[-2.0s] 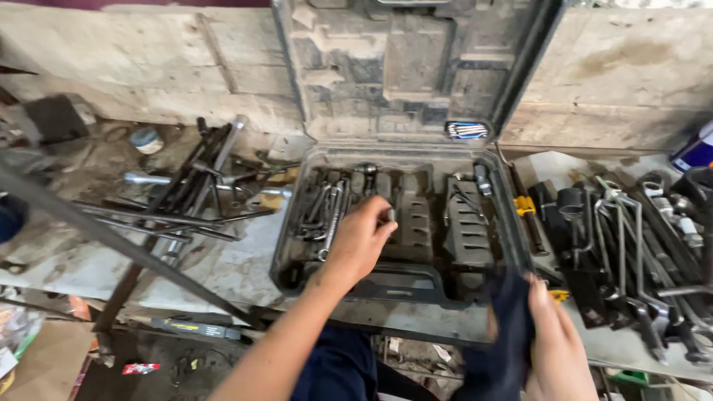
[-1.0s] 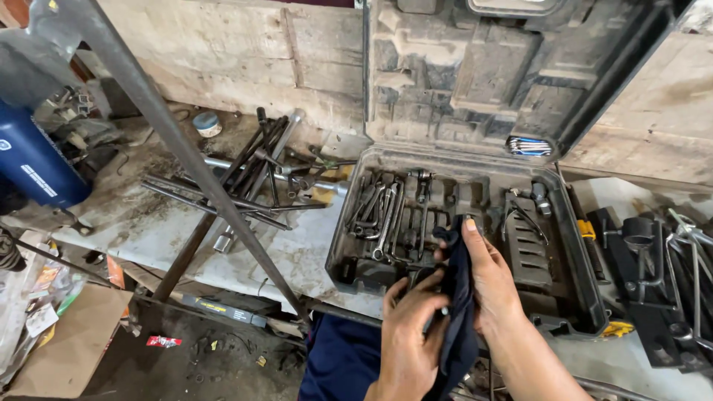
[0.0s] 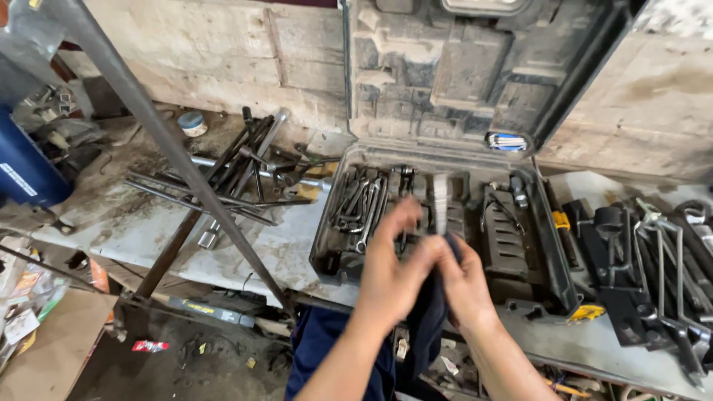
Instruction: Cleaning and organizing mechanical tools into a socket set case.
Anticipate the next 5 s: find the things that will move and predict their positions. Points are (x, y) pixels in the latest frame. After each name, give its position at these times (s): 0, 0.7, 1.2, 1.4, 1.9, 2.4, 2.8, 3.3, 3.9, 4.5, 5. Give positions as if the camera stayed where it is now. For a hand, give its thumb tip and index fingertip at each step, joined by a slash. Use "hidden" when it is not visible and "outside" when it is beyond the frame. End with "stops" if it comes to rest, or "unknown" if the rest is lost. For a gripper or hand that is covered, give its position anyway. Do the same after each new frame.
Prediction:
dark blue cloth: (429, 317) (443, 281) (449, 314) (489, 307) (521, 283) (542, 323) (526, 304) (461, 277) (430, 308) (488, 330) (559, 314)
long socket extension bar: (441, 223) (406, 258) (426, 241) (489, 217) (545, 212) hidden hidden hidden hidden hidden hidden
slim socket extension bar: (418, 213) (418, 213) (418, 213) (418, 213) (418, 213) (411, 201) (401, 205) (410, 285) (370, 288) (480, 320) (510, 272)
left hand: (444, 247)/(422, 214) (384, 248)/(407, 226) (399, 213)/(424, 210) (413, 198)/(421, 202) (411, 251)/(420, 240) (406, 242)/(408, 227) (390, 211)/(385, 211) (377, 297)/(377, 291) (417, 294)/(423, 277) (458, 351)/(454, 341) (483, 280)/(480, 256)
right hand: (444, 236)/(432, 239) (465, 241)/(442, 254) (467, 248)/(440, 255) (512, 237)/(501, 235) (560, 225)/(545, 221) (584, 276)/(591, 246) (544, 257)/(537, 231) (444, 285)/(451, 256) (425, 316)/(441, 298) (500, 275)/(484, 276) (527, 308)/(544, 290)

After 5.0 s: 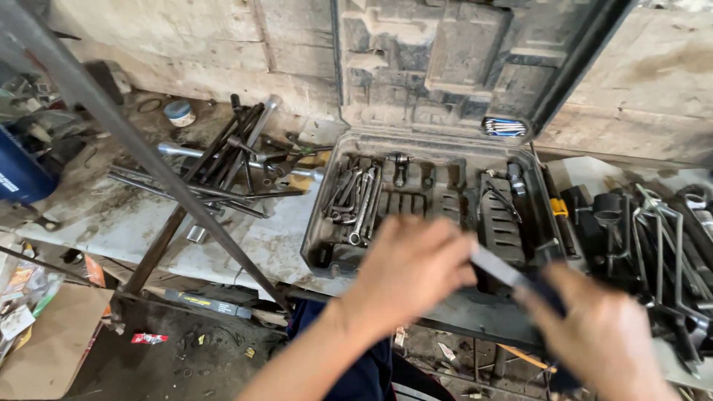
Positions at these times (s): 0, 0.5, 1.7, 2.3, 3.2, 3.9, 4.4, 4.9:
dark blue cloth: (548, 306) (573, 279) (487, 275) (517, 226) (471, 188) (456, 185) (454, 191) (439, 185)
slim socket extension bar: (498, 267) (531, 221) hidden hidden hidden hidden hidden hidden
small steel socket: hidden hidden (435, 247) (515, 175) hidden (495, 148) stops
dark socket adapter: (397, 158) (397, 158) (397, 158) hidden hidden (417, 141) (444, 126) (437, 125)
left hand: (471, 276)/(468, 252) (402, 236)/(396, 218) (439, 258)/(430, 240) (404, 152)/(406, 147) (400, 157)/(403, 143) (418, 153)/(410, 138) (447, 138)/(443, 127) (443, 140)/(445, 126)
right hand: (517, 301)/(533, 283) (550, 239)/(568, 212) (451, 229)/(453, 228) (512, 170)/(539, 161) (457, 113)/(452, 117) (437, 140)/(443, 110) (470, 124)/(462, 126) (452, 125)/(458, 118)

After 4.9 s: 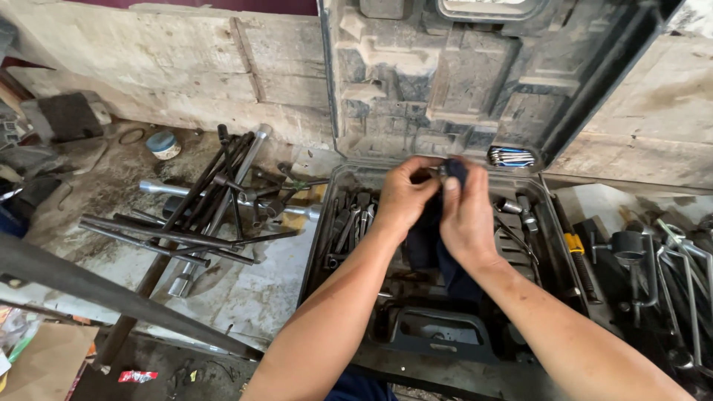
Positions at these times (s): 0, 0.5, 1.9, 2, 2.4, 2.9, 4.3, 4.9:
dark blue cloth: (443, 239) (455, 238) (434, 214) (436, 219) (441, 235) (444, 235) (432, 220) (436, 223)
dark socket adapter: (439, 172) (435, 170) (525, 206) stops
short dark socket: hidden hidden (411, 178) (416, 177) (420, 179) (413, 185) hidden (520, 212)
left hand: (445, 181)/(446, 164) (429, 168)/(423, 157) (416, 181)/(417, 175) (423, 181)/(424, 177) (426, 173)/(422, 177) (414, 165)/(406, 166) (372, 211)/(371, 212) (367, 219)/(369, 219)
right hand: (457, 173)/(463, 162) (439, 181)/(458, 159) (423, 191)/(432, 167) (428, 187)/(439, 172) (422, 197)/(440, 179) (449, 173)/(463, 148) (450, 179)/(451, 165) (458, 178)/(456, 166)

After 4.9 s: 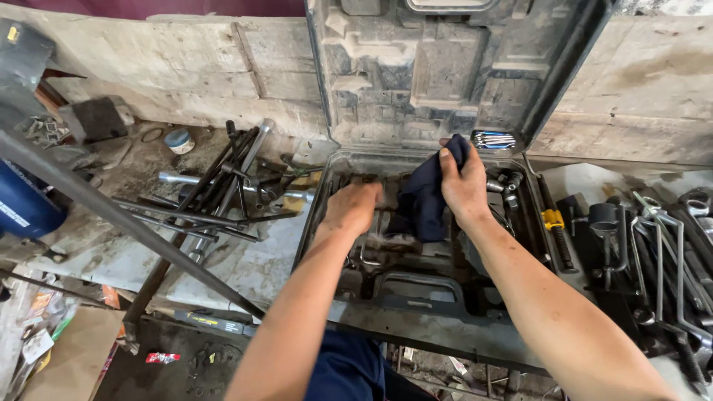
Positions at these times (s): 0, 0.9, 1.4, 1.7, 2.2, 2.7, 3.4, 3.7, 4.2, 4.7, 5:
dark blue cloth: (427, 195) (418, 197) (366, 234) (365, 249) (362, 246) (359, 250) (385, 229) (382, 244) (380, 247) (376, 245) (406, 269)
long L-shaped hex key: hidden (363, 223) (345, 230) (332, 244) (331, 251) (337, 256) (367, 201) (379, 239) (325, 201) (333, 221) (346, 231)
left hand: (365, 195)/(368, 196) (361, 269)/(355, 261) (347, 230)/(344, 232) (322, 256)/(324, 254) (316, 271)/(319, 268) (325, 278)/(328, 276) (377, 257)/(373, 251) (353, 218)/(352, 206) (268, 216)/(269, 210) (292, 247)/(293, 243) (296, 247)/(299, 240)
right hand: (445, 151)/(444, 141) (428, 154)/(439, 149) (356, 241)/(350, 211) (360, 247)/(357, 227) (362, 244)/(358, 227) (363, 246)/(354, 226) (378, 191)/(351, 199) (373, 205)/(368, 215) (370, 212)/(363, 207) (376, 199)/(369, 170) (386, 192)/(380, 213)

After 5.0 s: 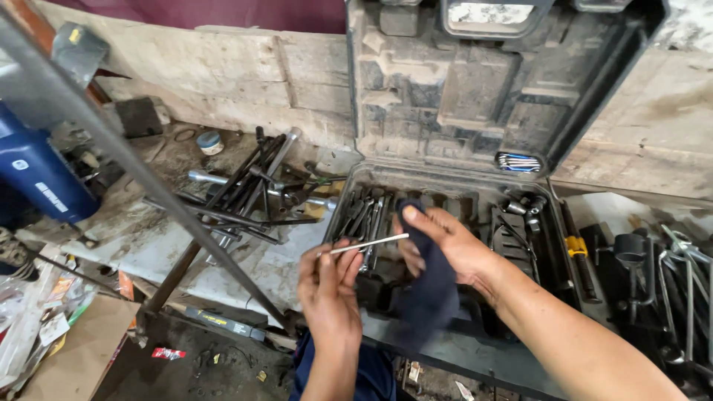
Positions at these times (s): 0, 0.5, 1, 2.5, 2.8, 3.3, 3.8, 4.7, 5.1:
dark blue cloth: (426, 284) (414, 307) (412, 312) (494, 361) (587, 325) (583, 323) (405, 276) (395, 293) (417, 268)
long L-shaped hex key: (369, 243) (372, 234) (411, 235) (490, 315) (521, 255) stops
steel combination wrench: hidden hidden hidden (367, 225) (375, 224) (378, 215) (371, 261) (389, 230) (408, 263)
left hand: (320, 255)/(323, 248) (367, 253)/(367, 240) (400, 291)/(398, 290) (414, 276)/(411, 268) (379, 285)/(376, 269) (378, 265)/(371, 259) (367, 273)/(371, 276) (378, 286)/(381, 308) (391, 323)/(391, 352)
right hand: (410, 207)/(402, 227) (378, 260)/(381, 242) (412, 235)/(401, 239) (481, 320)/(492, 313) (545, 286)/(565, 271) (539, 281)/(546, 259) (455, 239)/(435, 238) (392, 259)/(392, 240) (446, 203)/(434, 202)

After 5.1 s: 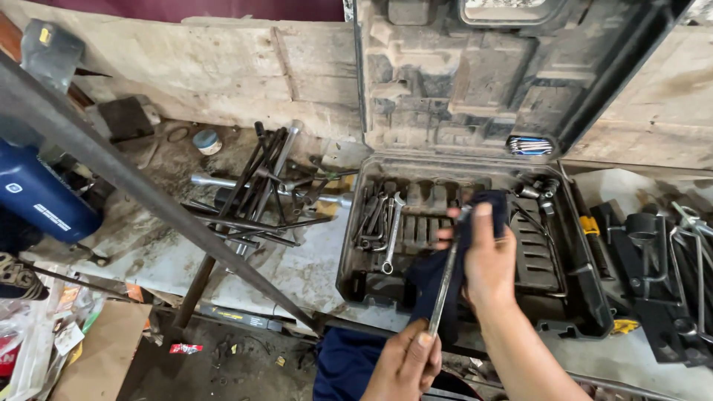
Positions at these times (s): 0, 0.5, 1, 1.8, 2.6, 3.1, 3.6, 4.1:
dark blue cloth: (451, 273) (449, 283) (428, 303) (551, 333) (557, 340) (486, 309) (485, 284) (437, 324)
steel combination wrench: (448, 273) (450, 291) (407, 275) (569, 234) stops
shiny combination wrench: (393, 234) (393, 234) (393, 234) (393, 234) (420, 242) (450, 287) (478, 285) (435, 250)
left hand: (430, 332)/(431, 360) (451, 318)/(448, 340) (357, 226)/(379, 230) (420, 251)/(410, 237) (396, 266)/(388, 242) (439, 333)/(439, 295) (456, 347)/(461, 306) (444, 324)/(438, 322)
right hand: (481, 206)/(465, 203) (449, 242)/(439, 256) (431, 325)/(424, 274) (528, 296)/(547, 282) (538, 291)/(543, 256) (450, 236)/(449, 223) (508, 211)/(507, 183) (434, 297)/(434, 284)

